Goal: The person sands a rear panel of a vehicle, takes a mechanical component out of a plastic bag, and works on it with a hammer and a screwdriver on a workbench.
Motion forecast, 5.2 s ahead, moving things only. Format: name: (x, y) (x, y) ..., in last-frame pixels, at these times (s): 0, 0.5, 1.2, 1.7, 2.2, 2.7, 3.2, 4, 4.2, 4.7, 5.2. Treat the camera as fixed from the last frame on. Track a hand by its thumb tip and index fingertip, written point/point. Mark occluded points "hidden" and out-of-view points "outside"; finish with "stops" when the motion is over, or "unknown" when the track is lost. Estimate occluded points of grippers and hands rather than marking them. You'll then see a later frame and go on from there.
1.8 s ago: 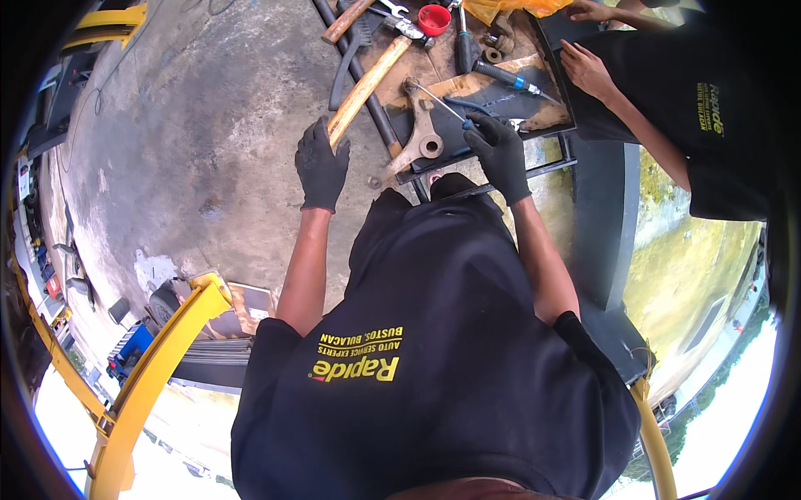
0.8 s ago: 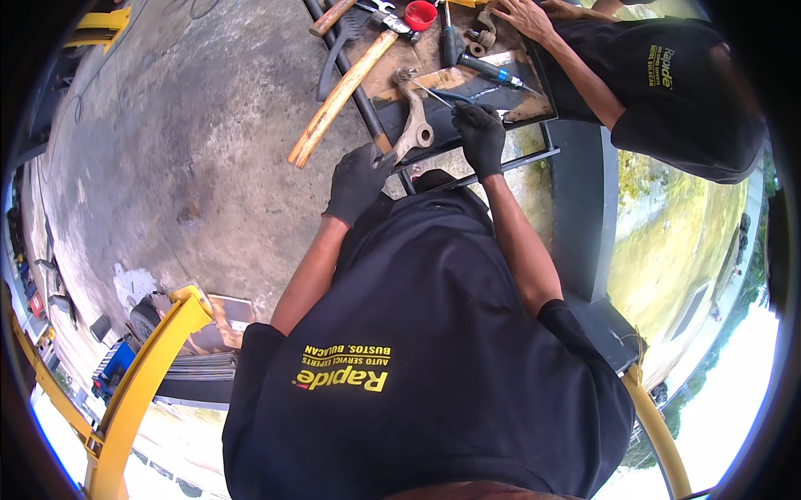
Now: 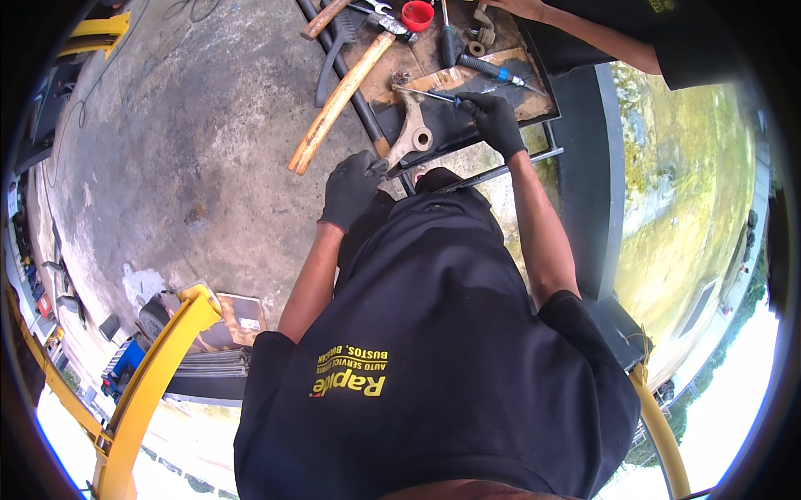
blue-handled screwdriver: (448, 99) (447, 93) (551, 85) (553, 90) (523, 95) (516, 101) (534, 82) outside (522, 2) (540, 56) (533, 45)
left hand: (382, 168)/(373, 169) (377, 165)/(365, 171) (377, 167)/(369, 164) (384, 171)/(374, 155) (325, 17)/(318, 10) outside outside outside outside (467, 46)/(463, 30) (475, 51)/(470, 31)
right hand: (463, 104)/(460, 96) (469, 93)/(468, 96) (543, 89)/(549, 85) (545, 91)/(550, 83) (516, 118)/(524, 104) (508, 133)/(520, 122) (518, 111)/(527, 104) (458, 11)/(448, 24) (495, 36)/(478, 38) (520, 85)/(530, 74) (504, 61)/(517, 50)

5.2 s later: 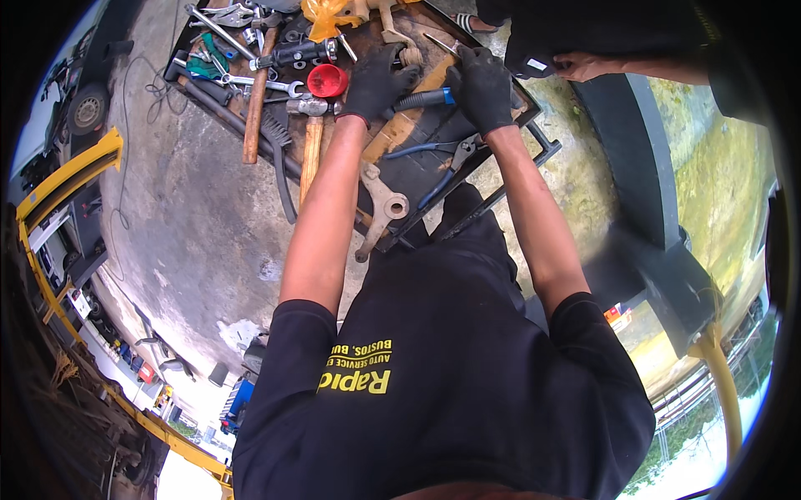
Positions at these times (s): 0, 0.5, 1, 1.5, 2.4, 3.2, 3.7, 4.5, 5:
blue-handled screwdriver: (456, 55) (491, 78) stops
left hand: (415, 70)/(400, 47) (403, 62)/(398, 47) (400, 39)/(403, 39) (374, 32)/(395, 32) (400, 35)/(419, 38) (393, 31)/(412, 32) (398, 29)/(415, 30) (399, 58)/(401, 57) (397, 58)/(403, 67)
right hand: (450, 68)/(459, 46) (399, 38)/(399, 39) (397, 22)/(406, 44) (405, 25)/(411, 27) (410, 38)/(413, 23) (395, 55)/(418, 44) (409, 60)/(423, 50) (429, 40)/(431, 40) (410, 71)/(404, 53)

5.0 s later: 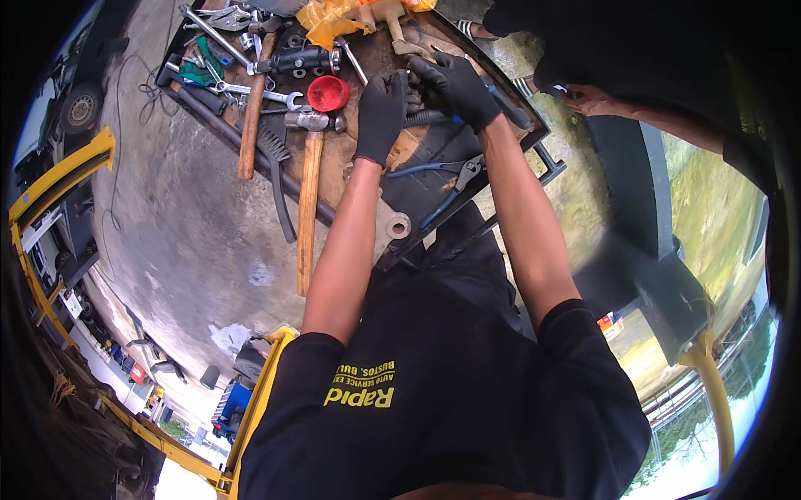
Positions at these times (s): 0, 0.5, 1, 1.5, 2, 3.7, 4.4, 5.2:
left hand: (402, 70)/(407, 79) (404, 64)/(400, 68) (408, 61)/(410, 71) (409, 55)/(406, 62) (408, 52)/(405, 58) (408, 67)/(405, 55) (403, 61)/(404, 62) (394, 57)/(400, 64)
right hand: (415, 84)/(409, 64) (419, 73)/(405, 57) (417, 73)/(408, 56) (417, 64)/(415, 48) (419, 61)/(413, 51) (419, 56)/(411, 55) (414, 71)/(410, 57) (414, 73)/(406, 56)

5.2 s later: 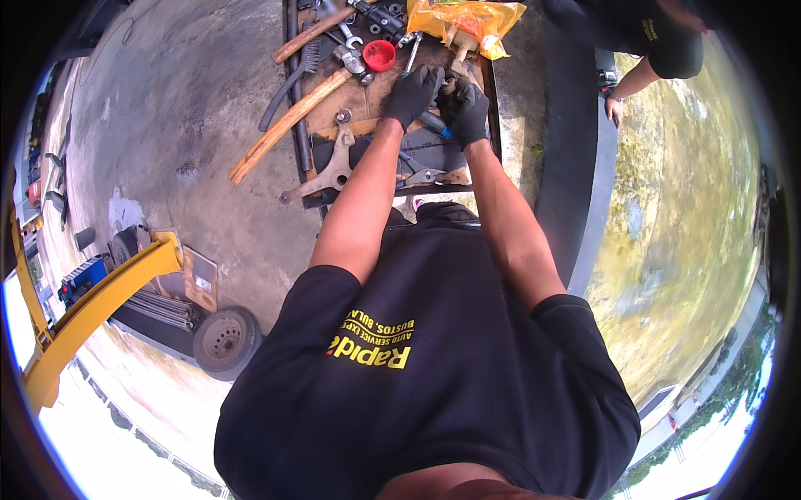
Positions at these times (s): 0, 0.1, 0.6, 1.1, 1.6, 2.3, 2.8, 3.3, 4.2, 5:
left hand: (442, 71)/(440, 80) (441, 76)/(441, 85) (443, 88)/(447, 78) (445, 82)/(449, 77) (448, 78)/(449, 76) (445, 81)/(435, 83) (446, 79)/(435, 79) (449, 78)/(440, 83) (434, 72)/(433, 70) (436, 72)/(442, 74)
right hand: (443, 92)/(450, 77) (444, 92)/(451, 78) (447, 92)/(451, 80) (448, 91)/(451, 83) (444, 92)/(452, 79) (443, 91)/(451, 81) (446, 92)/(453, 83) (450, 92)/(454, 85) (461, 82)/(452, 78) (468, 78)/(466, 91)

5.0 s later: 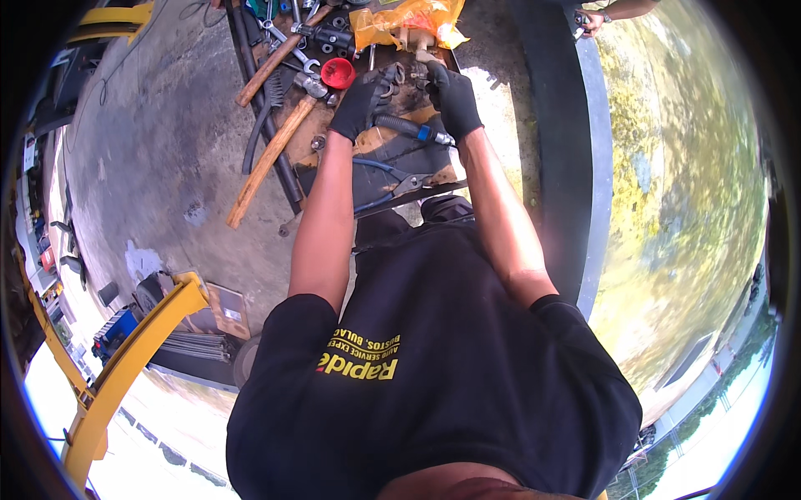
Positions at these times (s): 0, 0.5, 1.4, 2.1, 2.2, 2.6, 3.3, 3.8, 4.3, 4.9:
metal bell crank with ball joint: (424, 57) (413, 59) stops
left hand: (392, 74)/(399, 74) (398, 77)/(404, 75) (396, 98)/(387, 87) (400, 102)/(399, 85) (404, 102)/(401, 87) (394, 90)/(391, 86) (394, 87)/(394, 82) (395, 85)/(397, 86) (395, 86)/(401, 84) (381, 69)/(391, 81)
right hand: (424, 73)/(426, 85) (418, 69)/(415, 75) (416, 77)/(406, 84) (415, 84)/(407, 83) (413, 92)/(410, 80) (417, 89)/(410, 83) (415, 96)/(408, 77) stops

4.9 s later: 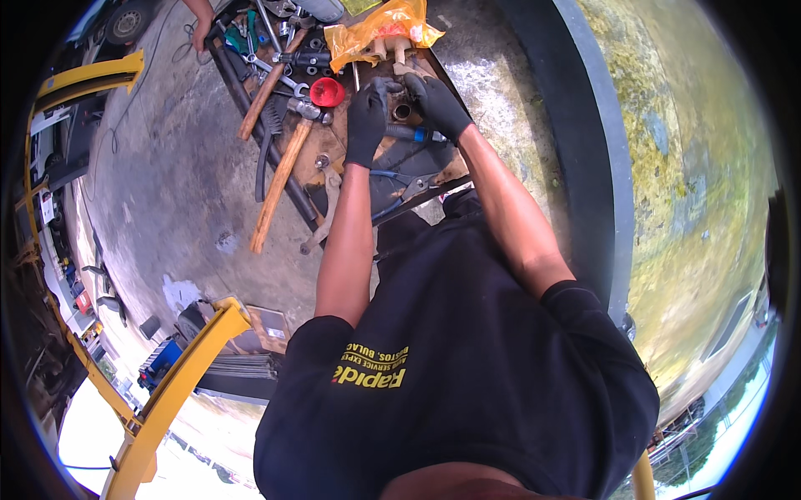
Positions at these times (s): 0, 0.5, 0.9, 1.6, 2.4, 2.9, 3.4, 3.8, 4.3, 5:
orange plastic bag: (382, 32) (382, 32) (382, 32) (414, 82) (494, 320) (497, 384) (491, 392) (505, 410) hidden hidden
metal bell crank with ball joint: (402, 69) (400, 70) (403, 70) (440, 122) (459, 341) hidden hidden hidden hidden hidden
left hand: (369, 80)/(384, 90) (379, 71)/(383, 83) (375, 81)/(373, 83) (414, 180)/(426, 165) (479, 331)/(488, 332) (475, 400)/(489, 396) (508, 407)/(510, 393) (535, 401)/(540, 395) (493, 391)/(509, 335) (329, 228)/(331, 218)
right hand: (412, 95)/(400, 81) (408, 96)/(397, 81) (410, 95)/(402, 82) (449, 129)/(444, 112) (513, 363)/(523, 336) (490, 384)/(492, 381) (479, 391)/(488, 392) (500, 401)/(505, 404) (477, 412)/(480, 415) (436, 131)/(428, 116)

